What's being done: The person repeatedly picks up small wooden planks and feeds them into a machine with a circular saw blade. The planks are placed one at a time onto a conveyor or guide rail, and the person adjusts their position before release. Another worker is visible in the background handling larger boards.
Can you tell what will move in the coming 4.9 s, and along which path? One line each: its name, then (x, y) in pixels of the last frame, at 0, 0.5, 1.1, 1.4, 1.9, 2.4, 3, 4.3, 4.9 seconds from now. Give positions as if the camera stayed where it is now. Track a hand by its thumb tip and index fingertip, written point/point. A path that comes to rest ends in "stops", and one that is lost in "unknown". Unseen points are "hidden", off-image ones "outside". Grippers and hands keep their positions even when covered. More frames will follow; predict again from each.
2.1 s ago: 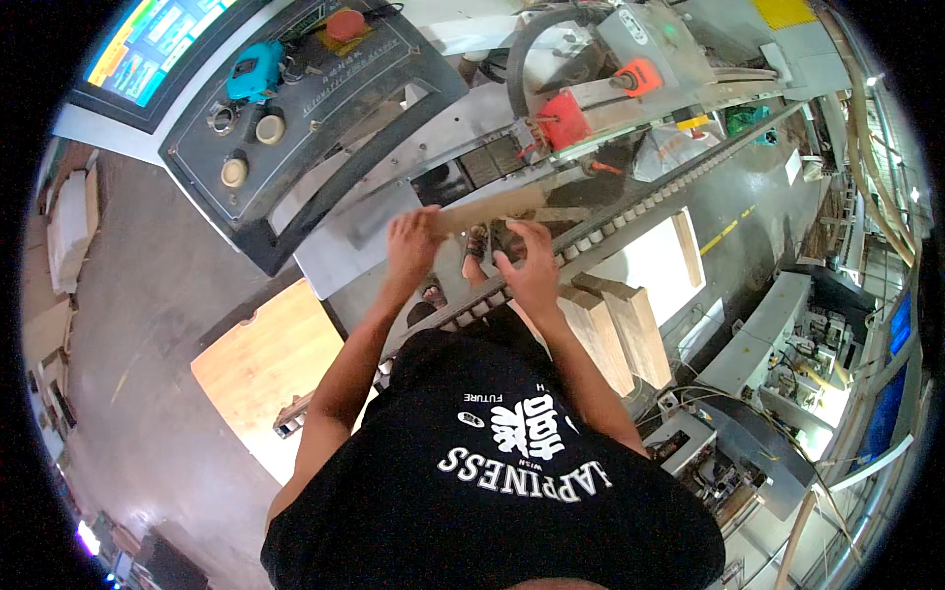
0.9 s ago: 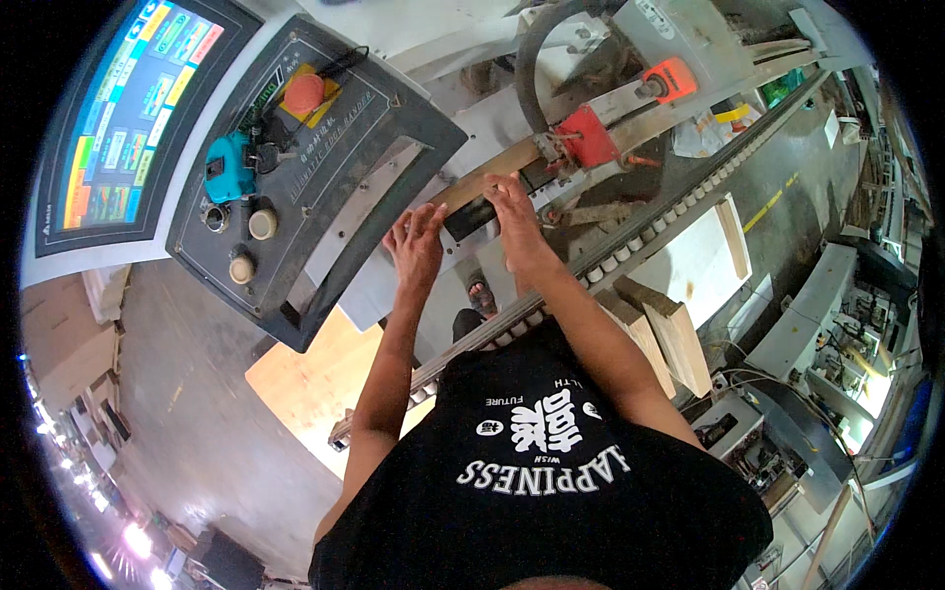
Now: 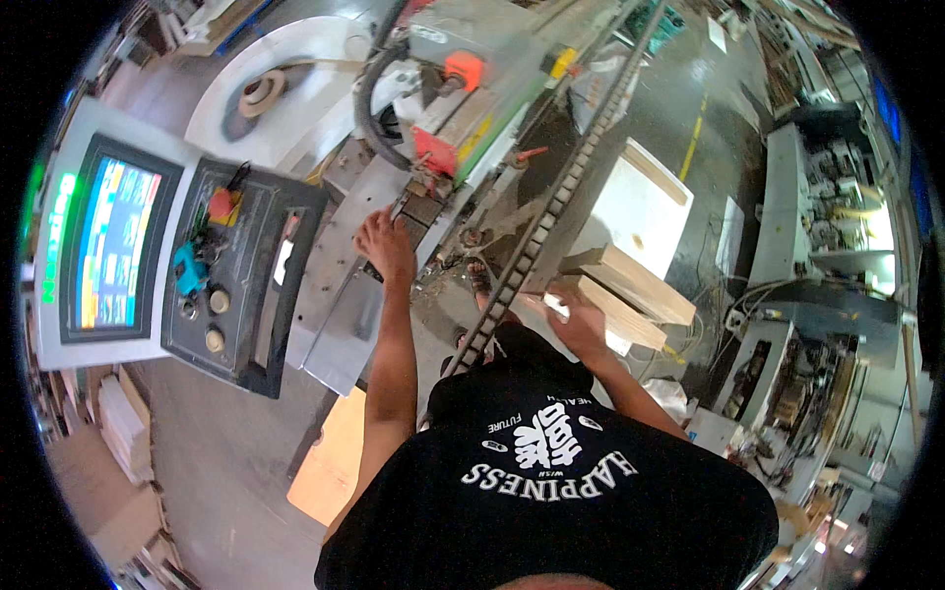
narrow wooden plank: hidden (602, 298) (471, 271) (395, 263) (381, 251) (397, 231) (415, 197) hidden hidden
narrow wooden plank: hidden hidden hidden hidden hidden hidden hidden (466, 284) (375, 259)
left hand: (399, 219)/(389, 208) (472, 281)/(462, 262) (437, 293)/(427, 268) (388, 300)/(362, 285) (359, 311)/(349, 295) (377, 285)/(368, 269) (400, 229)/(393, 218) (442, 307)/(429, 281) (368, 299)/(348, 292)
right hand: (548, 311)/(555, 291) (609, 310)/(617, 291) (453, 293)/(444, 257) (420, 279)/(427, 252) (392, 262)/(393, 243) (414, 231)/(413, 219) (466, 297)/(461, 273) (449, 304)/(444, 275) (392, 260)/(389, 249)

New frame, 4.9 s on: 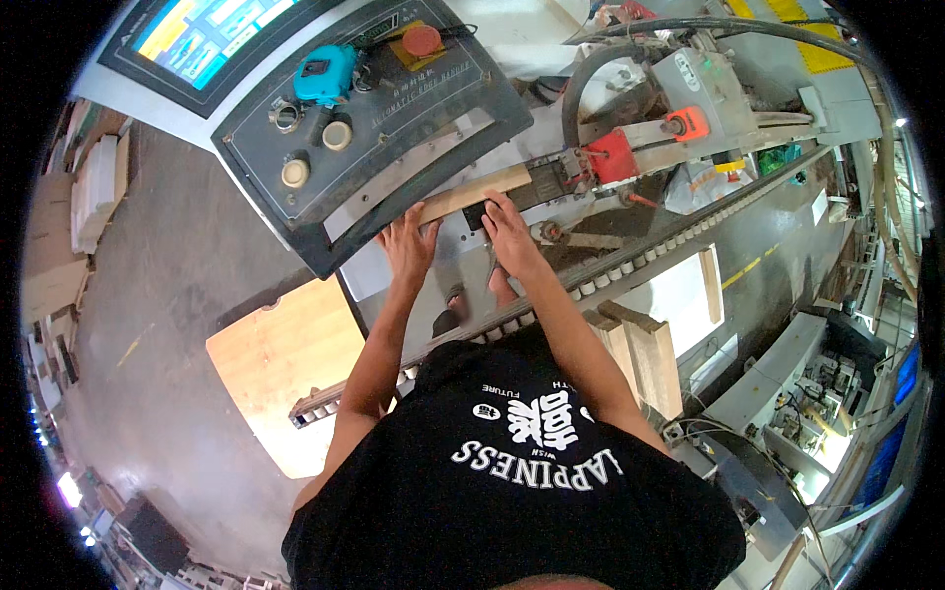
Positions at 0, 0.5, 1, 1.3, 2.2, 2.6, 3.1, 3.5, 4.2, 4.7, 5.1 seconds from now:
narrow wooden plank: (470, 193) (476, 192) (504, 181) (528, 173) hidden hidden hidden hidden hidden hidden hidden
narrow wooden plank: hidden hidden hidden hidden (620, 355) (585, 323) (482, 214) (475, 190) (497, 185) (517, 178) (551, 168)
left hand: (434, 222)/(419, 204) (411, 235)/(420, 216) (445, 221)/(463, 203) (490, 198)/(497, 178) (532, 267)/(535, 252) (563, 323)/(584, 296) (449, 242)/(438, 216) (437, 220)/(425, 202) (433, 227)/(447, 211) (465, 211)/(486, 191) (522, 185)/(532, 167)
right hand: (492, 208)/(487, 194) (482, 199)/(475, 183) (528, 183)/(522, 172) (523, 218)/(532, 199) (617, 363)/(631, 354) (579, 334)/(593, 309) (505, 238)/(505, 223) (480, 202)/(490, 185) (494, 205)/(506, 181) (527, 188)/(534, 173) (520, 275)/(526, 255)

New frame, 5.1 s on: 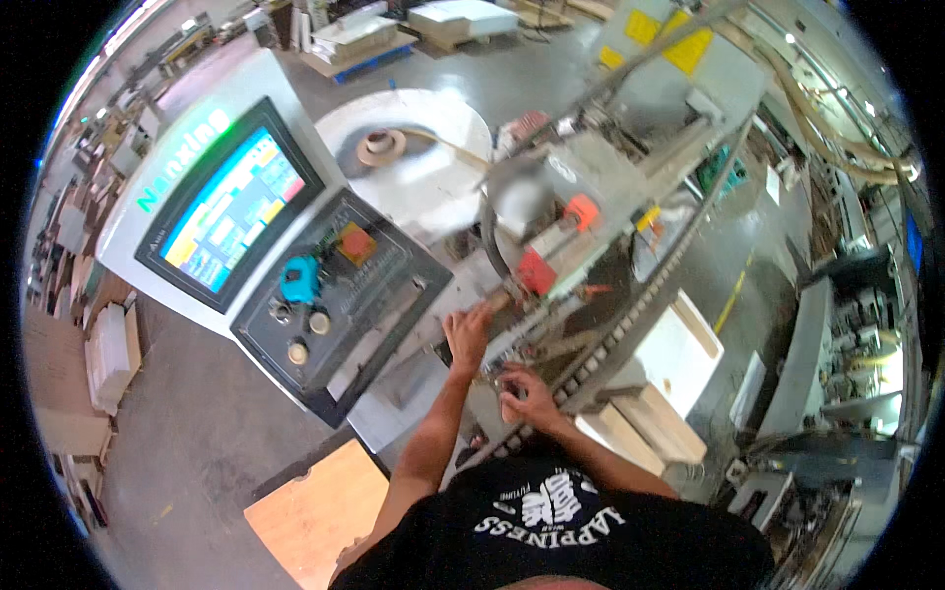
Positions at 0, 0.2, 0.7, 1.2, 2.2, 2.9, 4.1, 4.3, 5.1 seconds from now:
narrow wooden plank: hidden hidden (620, 431) (547, 376) (443, 342) (481, 313) hidden hidden hidden
narrow wooden plank: hidden hidden hidden hidden hidden hidden (561, 415) (503, 387) (439, 347)
left hand: (482, 323)/(483, 305) (462, 331)/(468, 316) (483, 389)/(483, 376) (497, 399)/(494, 375) (403, 390)/(406, 374) (453, 347)/(462, 327) (569, 423)/(577, 399) (500, 400)/(498, 380) (405, 389)/(405, 376)
right hand: (502, 397)/(502, 379) (564, 431)/(571, 407) (627, 434)/(633, 421) (531, 397)/(531, 373) (439, 361)/(436, 345) (484, 345)/(486, 330) (577, 426)/(581, 403) (532, 404)/(536, 374) (441, 364)/(443, 346)

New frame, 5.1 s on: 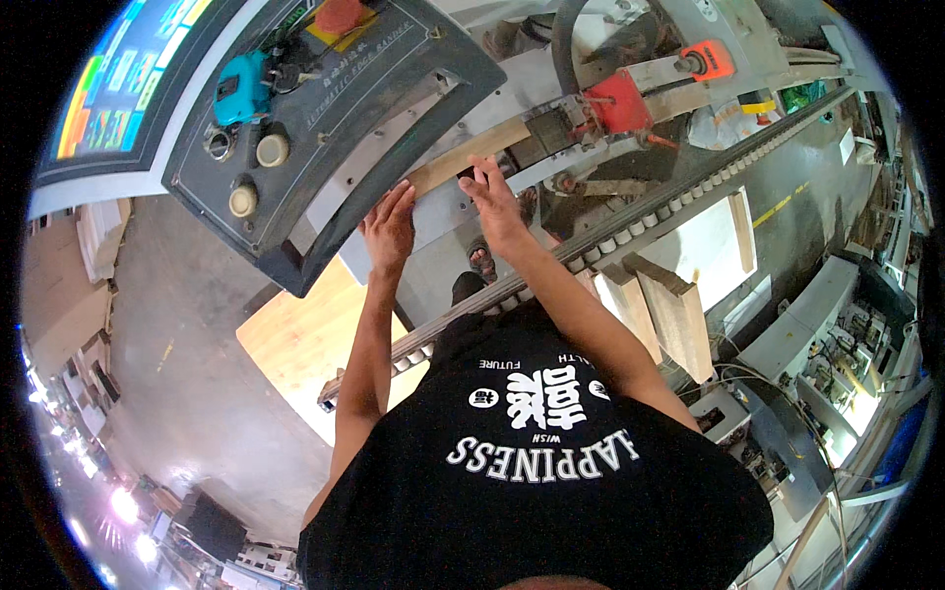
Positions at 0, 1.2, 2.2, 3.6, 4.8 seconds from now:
narrow wooden plank: (464, 158) (549, 111) hidden hidden hidden
narrow wooden plank: hidden hidden (612, 279) (502, 138) hidden
left hand: (411, 204)/(413, 188) (530, 133)/(537, 120) (570, 274)/(590, 245) (441, 189)/(452, 170) (488, 208)/(487, 192)
right hand: (463, 183)/(470, 156) (555, 251)/(560, 235) (589, 283)/(600, 253) (501, 163)/(502, 140) (612, 311)/(636, 291)

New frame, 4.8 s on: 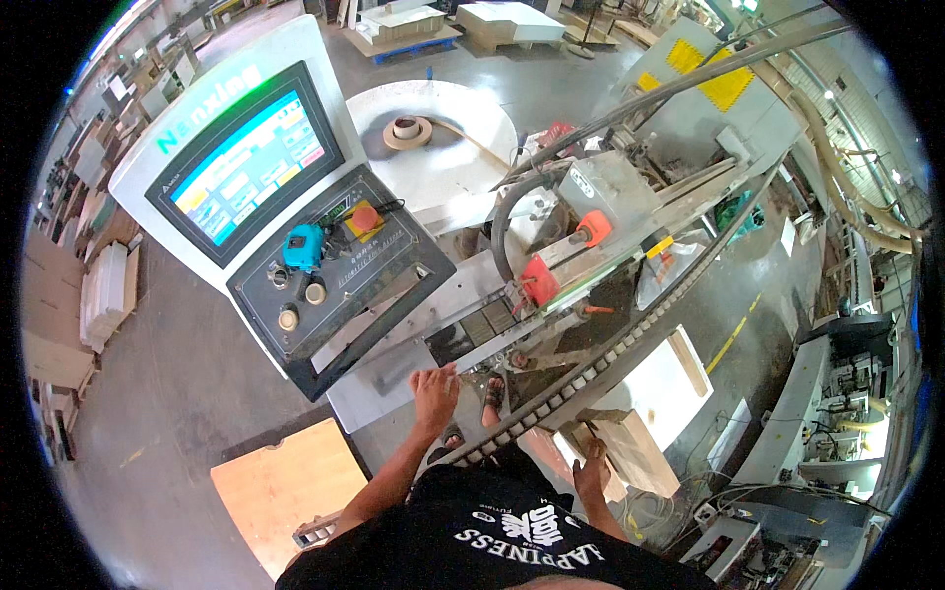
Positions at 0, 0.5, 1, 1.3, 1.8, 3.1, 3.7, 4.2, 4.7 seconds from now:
narrow wooden plank: (594, 454) (582, 442) (486, 374) (448, 357) (439, 336) (497, 303) hidden hidden hidden
narrow wooden plank: hidden hidden hidden hidden hidden hidden (592, 450) (558, 435) (446, 353)
left hand: (454, 378)/(453, 365) (540, 422)/(549, 397) (450, 399)/(448, 377) (414, 383)/(403, 362) (392, 377)/(396, 360) (480, 320)/(479, 303) (482, 372)/(483, 364) (537, 435)/(553, 415) (415, 384)/(404, 361)
right hand: (574, 463)/(593, 440) (574, 447)/(584, 430) (488, 403)/(490, 380) (470, 362)/(476, 351) (437, 347)/(445, 337) (520, 402)/(525, 388) (577, 456)/(595, 444) (557, 443)/(568, 426) (497, 395)/(504, 379)

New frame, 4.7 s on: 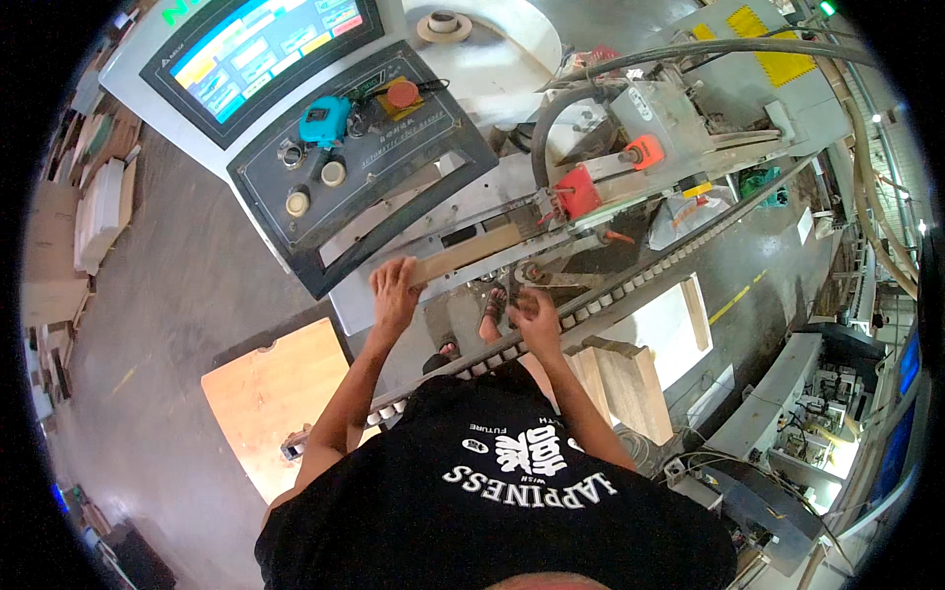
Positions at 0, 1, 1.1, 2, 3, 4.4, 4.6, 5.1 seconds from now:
narrow wooden plank: (461, 255) (486, 225) (494, 222) hidden hidden hidden hidden hidden
narrow wooden plank: hidden hidden hidden (593, 392) (569, 351) (474, 228) (489, 222) (522, 210)
left hand: (424, 286)/(415, 260) (431, 263)/(441, 244) (439, 257)/(451, 237) (455, 251)/(456, 239) (531, 342)/(553, 319) (417, 268)/(417, 247) (439, 257)/(439, 237) (494, 230)/(488, 214)
right hand: (510, 307)/(519, 291) (498, 240)/(492, 227) (506, 237)/(502, 225) (561, 379)/(580, 367) (540, 352)/(554, 329) (478, 245)/(469, 231) (500, 237)/(490, 225) (534, 294)/(532, 290)

